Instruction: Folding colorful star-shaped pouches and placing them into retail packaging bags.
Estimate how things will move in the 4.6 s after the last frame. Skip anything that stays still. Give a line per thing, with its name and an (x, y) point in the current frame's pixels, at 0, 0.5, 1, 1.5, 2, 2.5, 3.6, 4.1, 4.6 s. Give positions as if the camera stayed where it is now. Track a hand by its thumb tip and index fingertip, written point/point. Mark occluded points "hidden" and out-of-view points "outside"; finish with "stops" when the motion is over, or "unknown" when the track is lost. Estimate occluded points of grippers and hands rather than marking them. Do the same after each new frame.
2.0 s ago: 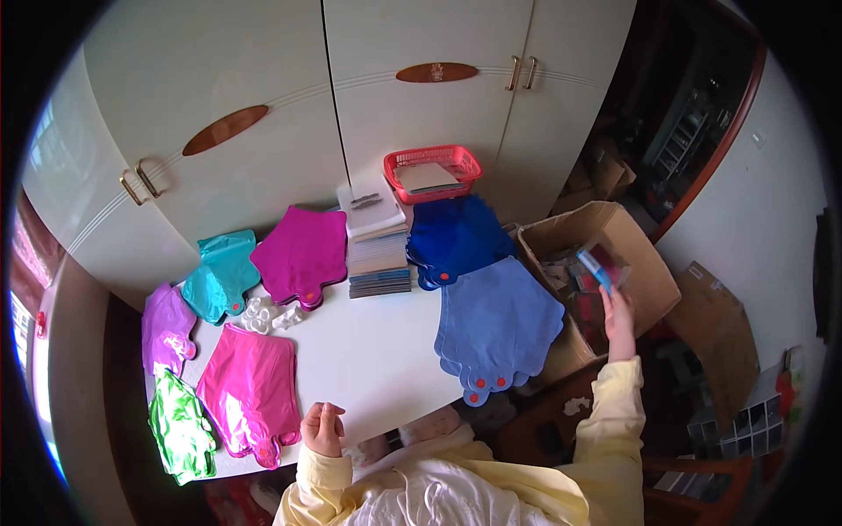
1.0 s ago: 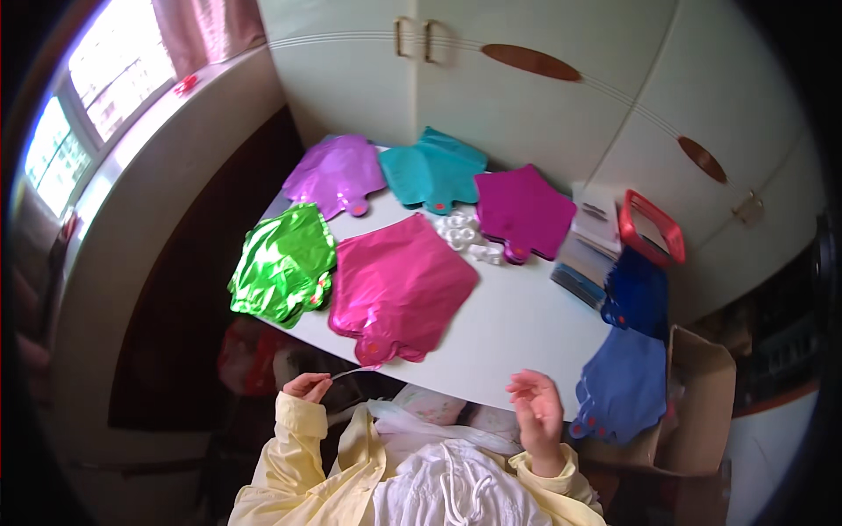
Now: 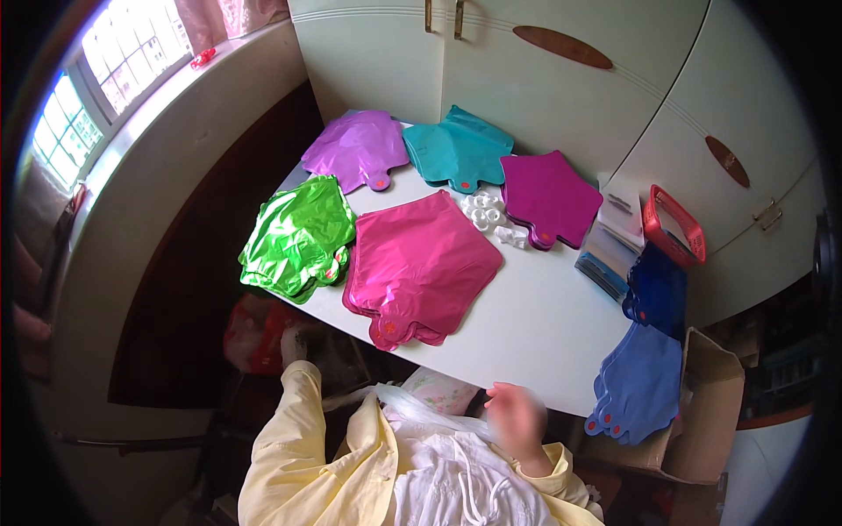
small white ribbon roll: (510, 235) (510, 235) (525, 235) (538, 235) (452, 264) (352, 297) hidden hidden hidden
pink star-shaped foil pouch: (421, 266) (421, 266) (421, 266) (421, 266) (421, 266) (436, 257) (427, 258) (438, 253) (427, 255)
left hand: (305, 329)/(308, 326) (483, 254)/(481, 248) (528, 243)/(526, 242) (535, 236)/(527, 233) (371, 279)/(374, 265) (367, 293)/(369, 281) (377, 299)/(371, 285) (376, 298)/(365, 277) (381, 299)/(390, 282)
right hand: (493, 406)/(495, 386) (491, 405)/(493, 390) (499, 411)/(502, 395) (477, 377)/(481, 356) (382, 307)/(389, 294) (385, 288)/(391, 288) (484, 233)/(486, 226) (387, 284)/(396, 279) (450, 234)/(445, 237)

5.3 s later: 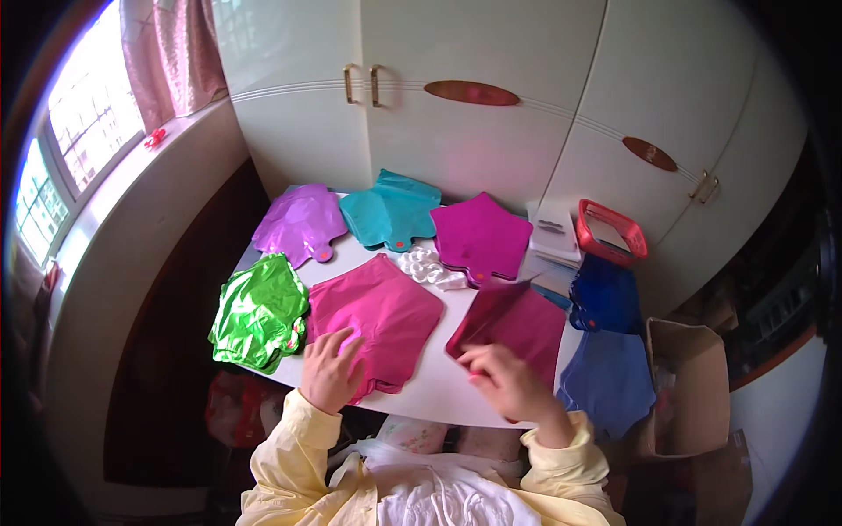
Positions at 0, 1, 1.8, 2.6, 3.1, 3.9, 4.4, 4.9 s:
pink star-shaped foil pouch: (510, 335) (479, 372) stops
light blue star-shaped foil pouch: (610, 379) (609, 378) (682, 341) (614, 304) (613, 301) (665, 354) (661, 194) (494, 236)
dark blue star-shaped foil pouch: (605, 295) (605, 295) (605, 295) (605, 295) (592, 273) (682, 311) (660, 164) (476, 195)
left hand: (361, 362)/(362, 337) (469, 386)/(481, 354) (539, 407)/(561, 391) (496, 200)/(499, 197) (566, 295)/(577, 281) (570, 314)/(582, 307) (550, 294)/(552, 276) (419, 261)/(420, 250)
right hand: (468, 381)/(474, 370) (571, 402)/(580, 391) (723, 344)/(731, 333) (572, 295)/(575, 296) (577, 288)/(576, 289) (712, 319)/(719, 317) (622, 185)/(615, 177) (451, 263)/(454, 261)

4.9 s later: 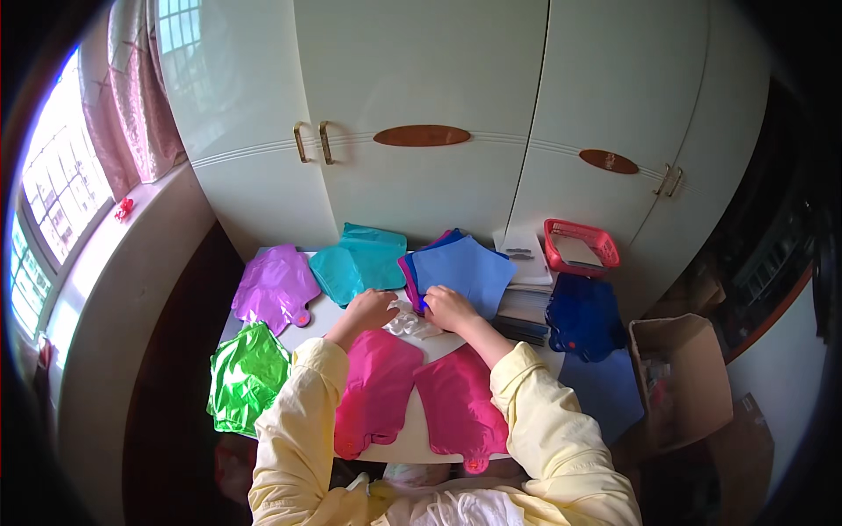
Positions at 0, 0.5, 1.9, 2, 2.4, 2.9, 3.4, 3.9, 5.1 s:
light blue star-shaped foil pouch: (466, 274) (456, 273) (507, 160) (427, 193) (367, 262) (367, 259) (370, 257) hidden (285, 285)
dark blue star-shaped foil pouch: (441, 242) (432, 243) (465, 146) (369, 186) (333, 235) (334, 233) (336, 232) hidden hidden
magenta star-shaped foil pouch: (408, 272) (420, 306) (459, 169) (428, 169) hidden hidden hidden hidden hidden
teal star-shaped foil pouch: (358, 263) (358, 263) (358, 263) (358, 263) (358, 263) (358, 263) (327, 278) (402, 208) hidden
left hand: (396, 311)/(395, 300) (410, 309)/(411, 296) (418, 311)/(418, 295) (380, 300)/(377, 287) (333, 307)/(331, 301) (337, 306)/(334, 297) (350, 301)/(345, 297) (366, 299)/(366, 282) (259, 339)/(245, 333)
right hand: (428, 308)/(430, 305) (426, 301)/(429, 299) (455, 175)/(449, 170) (379, 219)/(376, 216) (352, 301)/(352, 301) (349, 289)/(350, 286) (350, 282)/(357, 281) (438, 197)/(441, 202) (286, 333)/(284, 328)

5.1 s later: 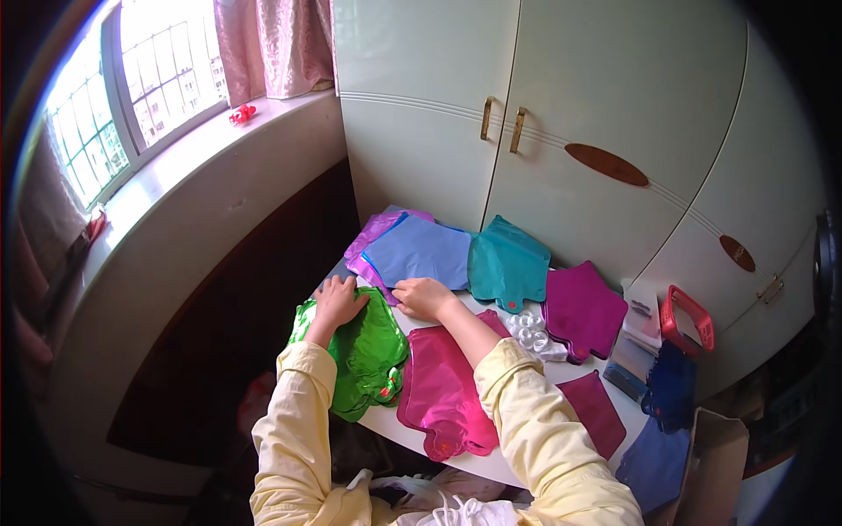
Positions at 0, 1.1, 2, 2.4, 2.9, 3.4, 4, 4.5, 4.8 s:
light blue star-shaped foil pouch: (420, 254) (422, 252) (460, 191) (488, 148) (357, 330) (362, 331) stops
lilac star-shaped foil pouch: (367, 241) (367, 241) (435, 206) (466, 166) (300, 331) (304, 326) (305, 369) stops
left hand: (367, 298)/(351, 285) (390, 296)/(397, 278) (399, 288)/(403, 275) (403, 287)/(405, 269) (337, 341)/(338, 317) (331, 349)/(334, 328) (335, 404)/(337, 393) (349, 400)/(346, 392) (349, 397)/(346, 391)
right hand: (402, 303)/(401, 297) (405, 281)/(409, 278) (462, 217)/(468, 228) (481, 179)/(478, 172) (366, 393)/(370, 390) (372, 397)/(369, 391) (364, 386)/(362, 378) stops

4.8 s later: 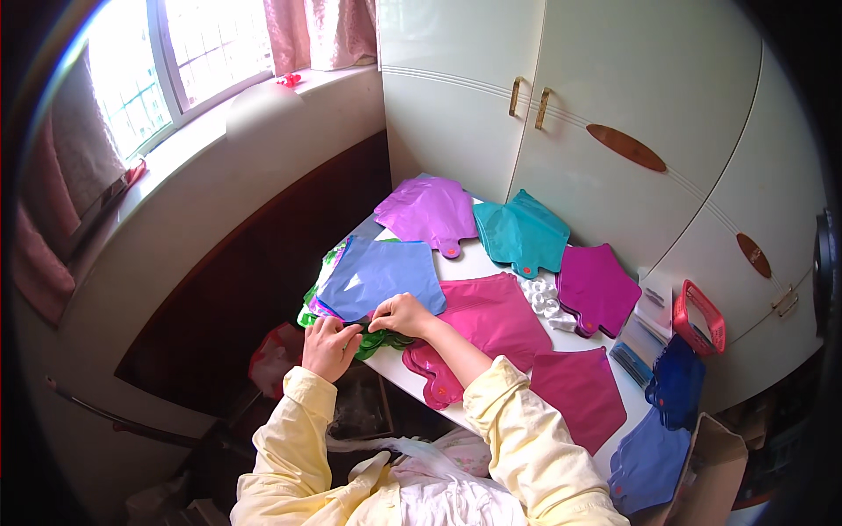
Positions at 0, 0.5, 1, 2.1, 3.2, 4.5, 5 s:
light blue star-shaped foil pouch: (383, 277) (383, 275) (486, 271) (483, 401) (568, 408) (539, 428) (540, 434)
lilac star-shaped foil pouch: (318, 306) (320, 301) (466, 150) (408, 386) hidden hidden hidden
green star-shaped foil pouch: (370, 338) (357, 324) (451, 203) (451, 474) hidden hidden hidden
left hand: (359, 335)/(357, 330) (352, 328)/(327, 316) (359, 331)/(321, 303) (430, 429)/(441, 416) (505, 421)/(509, 394) (510, 472)/(519, 474) (509, 467)/(516, 477)
right hand: (372, 328)/(375, 320) (372, 318)/(376, 313) (497, 200)/(499, 198) outside (592, 406)/(608, 386) (554, 360)/(550, 350) (581, 367)/(576, 368)

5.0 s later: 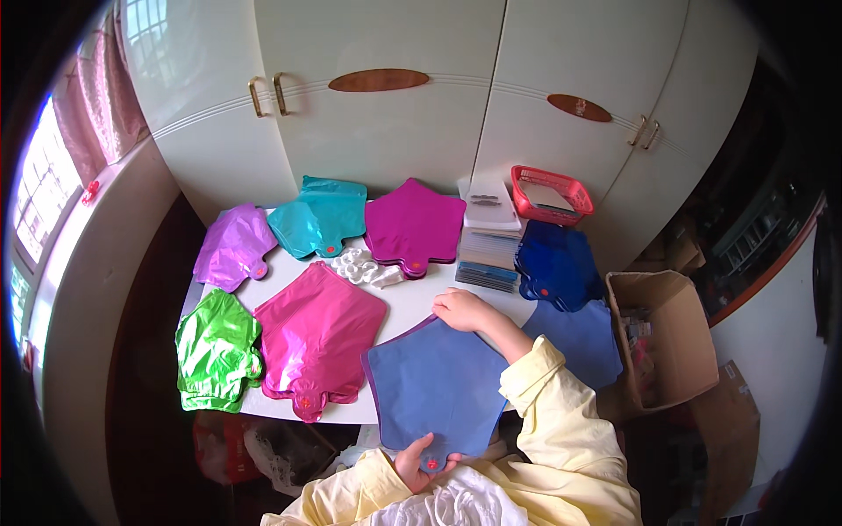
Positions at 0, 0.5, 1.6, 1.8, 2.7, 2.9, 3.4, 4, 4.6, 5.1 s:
light blue star-shaped foil pouch: (437, 388) (437, 380) (432, 384) (432, 385) (441, 384) (440, 379) (436, 370) (441, 357) (443, 380) (443, 382)
left hand: (428, 433)/(446, 437) (419, 425)/(439, 428) (428, 432)/(441, 437) (429, 432)/(441, 436) (444, 437)/(454, 438) (439, 428)/(451, 434) (426, 420)/(436, 427) (438, 407)/(446, 413) (439, 433)/(448, 439) (439, 431)/(450, 437)
right hand: (435, 307)/(434, 309) (458, 310)/(453, 296) (437, 317)/(434, 310) (438, 313)/(437, 308) (449, 312)/(452, 307) (451, 319)/(458, 311) (517, 371)/(513, 351) (500, 345)/(499, 314) (445, 315)/(456, 306) (450, 308)/(457, 317)

